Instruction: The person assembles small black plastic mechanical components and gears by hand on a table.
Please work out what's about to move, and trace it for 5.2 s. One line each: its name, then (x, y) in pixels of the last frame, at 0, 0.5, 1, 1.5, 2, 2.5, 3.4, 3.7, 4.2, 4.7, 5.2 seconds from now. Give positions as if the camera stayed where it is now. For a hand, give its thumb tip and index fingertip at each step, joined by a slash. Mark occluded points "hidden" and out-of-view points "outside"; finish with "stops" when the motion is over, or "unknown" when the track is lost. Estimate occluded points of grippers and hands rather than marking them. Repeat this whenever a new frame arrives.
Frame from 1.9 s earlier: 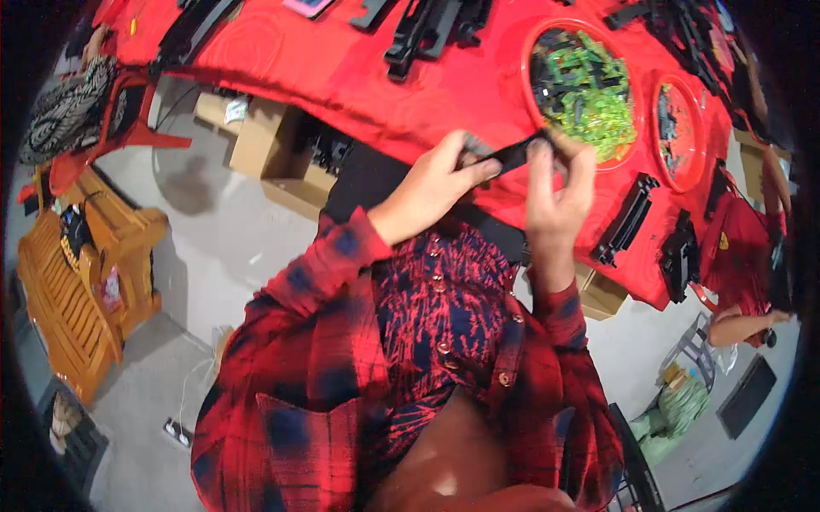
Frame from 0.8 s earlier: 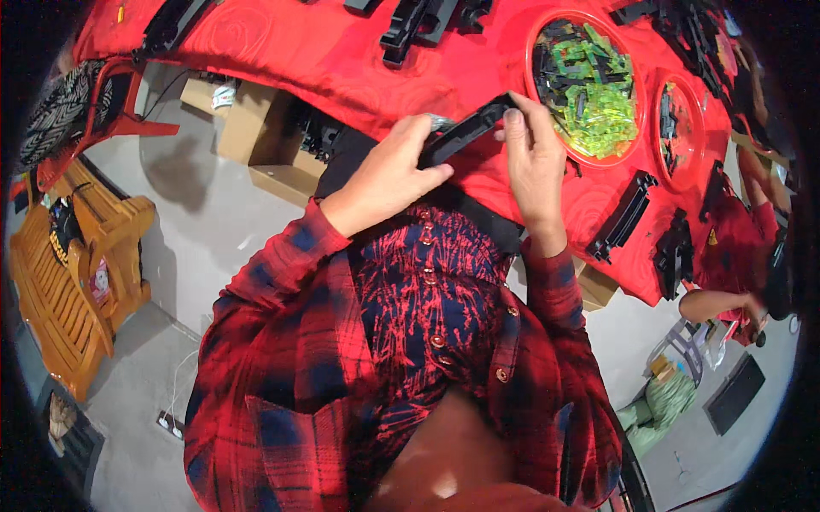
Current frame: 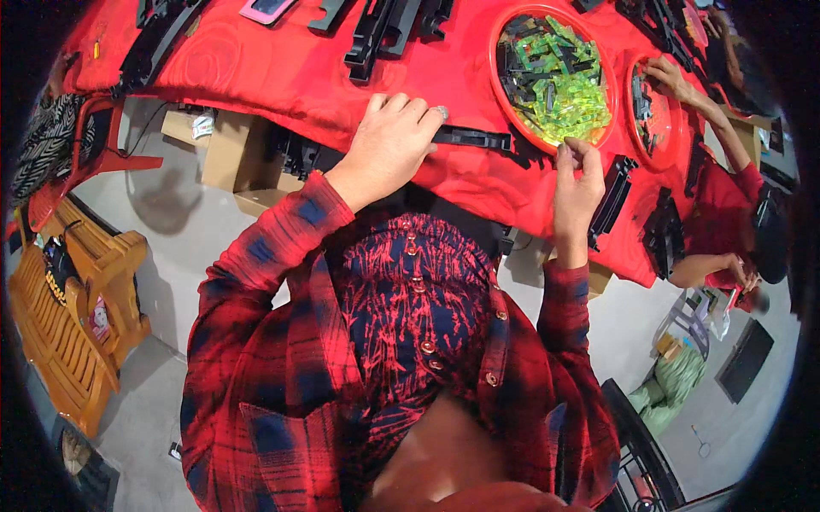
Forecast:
long black plastic housing: (438, 133) (440, 133) (430, 134) (431, 132) (435, 134) (439, 134) (449, 139) (443, 139) (439, 147) (439, 174) (422, 128)
small translucent green plastic clip: hidden (563, 102) (489, 136) (469, 139) (471, 140) (473, 140) (529, 136) (527, 139) (520, 139) (562, 139) (470, 119)
left hand: (429, 148)/(443, 111) (423, 157)/(438, 105) (434, 136)/(424, 119) (440, 131)/(429, 113) (443, 131)/(430, 111) (441, 131)/(433, 113) (421, 151)/(463, 144) (412, 160)/(461, 136) (434, 146)/(464, 128) (421, 168)/(442, 153) (423, 144)/(419, 107)
right hand: (563, 148)/(568, 144) (560, 100)/(567, 106) (503, 132)/(502, 126) (472, 147)/(478, 136) (472, 147)/(477, 136) (475, 148)/(479, 137) (536, 140)/(543, 131) (534, 144)/(541, 135) (529, 141)/(533, 134) (561, 141)/(564, 135) (481, 123)/(486, 111)

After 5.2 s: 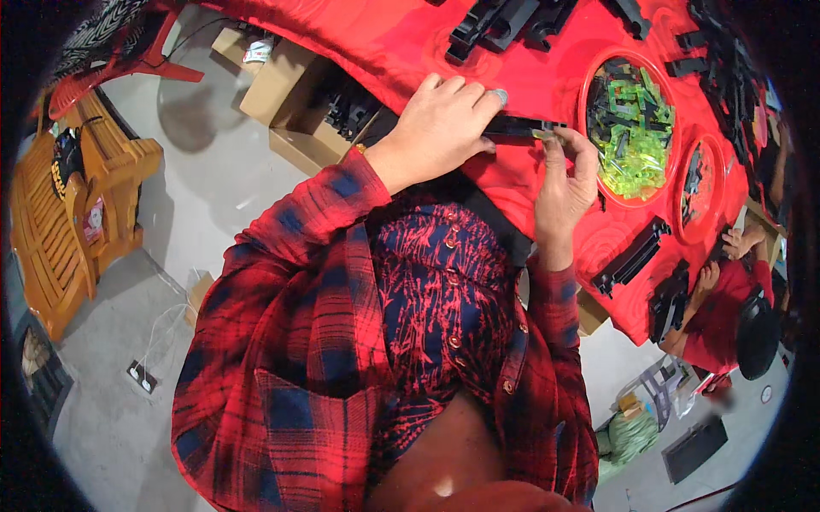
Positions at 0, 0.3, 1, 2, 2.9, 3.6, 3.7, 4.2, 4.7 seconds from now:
long black plastic housing: (493, 125) (476, 121) (471, 120) (479, 117) (504, 130) stops
small translucent green plastic clip: (543, 134) (522, 125) (517, 121) (531, 118) hidden hidden hidden hidden hidden
left hand: (488, 141)/(499, 104) (477, 139)/(471, 106) (477, 138)/(467, 106) (479, 134)/(469, 103) (484, 150)/(496, 104) (480, 159)/(503, 113) (481, 158)/(501, 105) (481, 165)/(488, 109) (487, 164)/(489, 100)
right hand: (552, 142)/(561, 133) (527, 129)/(533, 122) (521, 123)/(529, 118) (541, 118)/(551, 113) (577, 143)/(591, 131) (493, 147)/(527, 122) (496, 148)/(530, 124) (499, 150)/(528, 126) (504, 149)/(529, 123)

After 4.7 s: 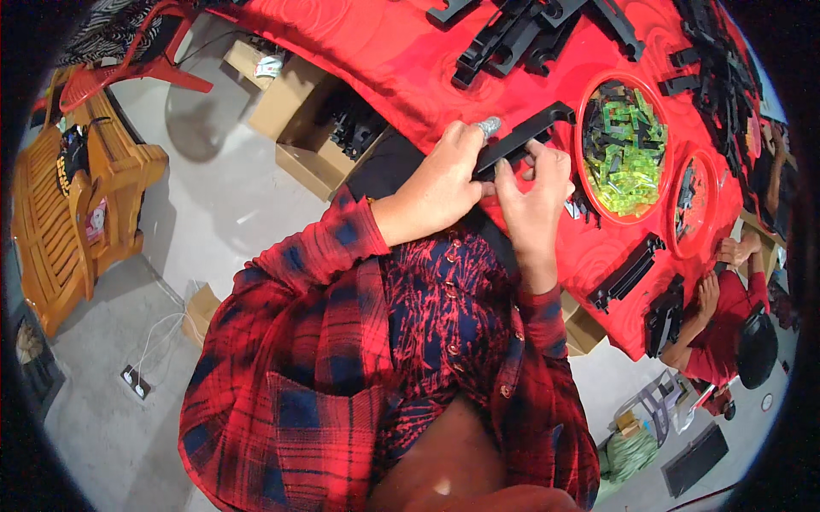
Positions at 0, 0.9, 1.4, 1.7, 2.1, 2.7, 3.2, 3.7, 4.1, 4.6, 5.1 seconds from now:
long black plastic housing: (505, 147) (515, 149) (507, 148) (502, 150) (499, 150) (463, 159) (319, 145) (348, 104) hidden hidden hidden
left hand: (488, 185)/(491, 124) (505, 188)/(507, 133) (483, 182)/(501, 137) (480, 182)/(492, 128) (476, 183)/(483, 128) (449, 191)/(454, 130) (314, 169)/(312, 152) (353, 114)/(344, 97) (347, 108)/(339, 102) (351, 105)/(342, 96) (327, 125)/(317, 133)
right hand: (504, 170)/(528, 146) (546, 168)/(559, 148) (497, 169)/(530, 143) (495, 170)/(527, 146) (491, 173)/(521, 148) (474, 173)/(492, 146) (536, 150)/(533, 136) (532, 163)/(529, 149) (524, 168)/(522, 151) (520, 171)/(519, 157) (520, 164)/(518, 151)

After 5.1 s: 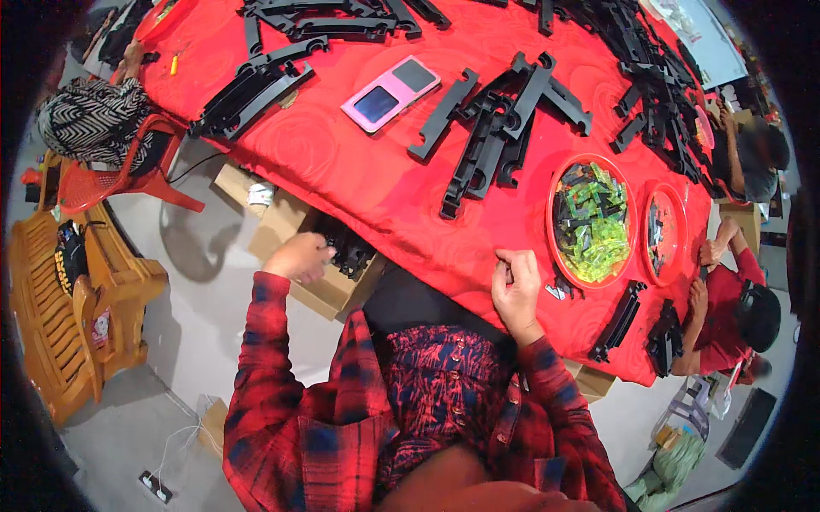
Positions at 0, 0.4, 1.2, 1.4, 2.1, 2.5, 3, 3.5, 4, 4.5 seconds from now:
long black plastic housing: (445, 114) (444, 112) (469, 183) (502, 239) (499, 273) (495, 282) stops
left hand: (331, 253)/(323, 260) (429, 144)/(413, 111) (448, 223)/(433, 178) (463, 267)/(470, 246) (453, 287)/(456, 260) (465, 280)/(479, 287) (468, 284)/(483, 297) (466, 281)/(484, 290) stops
right hand: (504, 264)/(502, 254) (501, 262)/(500, 254) (502, 260)/(501, 254) (525, 250)/(525, 236) (535, 250)/(532, 253) (525, 254)/(521, 249) (514, 253)/(513, 239) (531, 266)/(531, 251) (600, 240)/(601, 230) (583, 251)/(586, 236)

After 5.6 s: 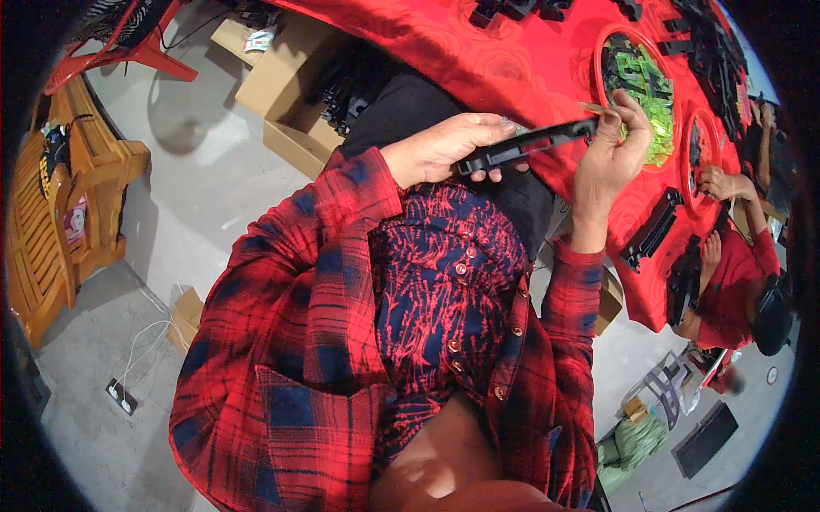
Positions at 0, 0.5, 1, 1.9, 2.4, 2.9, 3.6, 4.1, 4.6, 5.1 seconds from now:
long black plastic housing: (528, 145) (551, 130) (528, 102) (524, 144) (521, 143) (517, 136) (523, 134) (523, 130) (528, 136) (521, 123)
small translucent green plastic clip: (594, 109) (638, 151) (600, 141) (532, 135) (528, 134) hidden hidden hidden hidden hidden
left hand: (509, 120)/(525, 136) (495, 63)/(543, 111) (505, 72)/(531, 82) (526, 113)/(542, 121) (524, 117)/(535, 117) (518, 112)/(530, 115) (516, 105)/(532, 107) (519, 109)/(541, 104) (524, 108)/(546, 112) (516, 99)/(547, 101)
right hand: (608, 108)/(612, 108) (639, 142)/(637, 150) (614, 144)/(614, 146) (548, 127)/(553, 122) (535, 131)/(539, 126) (528, 142)/(530, 125) (529, 131)/(550, 112) (520, 130)/(554, 113) (523, 134)/(537, 121) (516, 133)/(537, 105)

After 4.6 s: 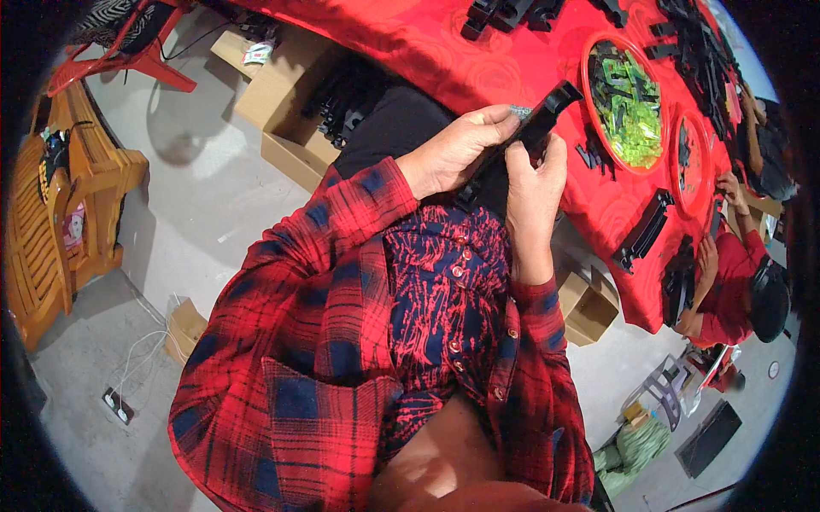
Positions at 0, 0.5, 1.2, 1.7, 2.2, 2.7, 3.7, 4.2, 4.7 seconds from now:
long black plastic housing: (519, 143) (512, 131) (518, 129) (518, 135) (520, 134) (518, 134) (510, 126) (511, 131) (509, 138)
small black plastic piece: hidden hidden hidden hidden hidden hidden hidden (592, 61) (598, 90)
left hand: (515, 117)/(536, 120) (507, 109)/(536, 109) (508, 105)/(536, 107) (513, 113)/(538, 114) (514, 116)/(536, 117) (509, 114)/(532, 115) (503, 99)/(521, 108) (505, 109)/(525, 120) (502, 115)/(522, 125)
right hand: (514, 142)/(528, 129) (508, 140)/(527, 113) (532, 141)/(536, 119) (510, 143)/(527, 129) (511, 139)/(533, 126) (510, 136)/(520, 123) (617, 111)/(622, 104) (596, 69)/(596, 62) (610, 84)/(612, 84)

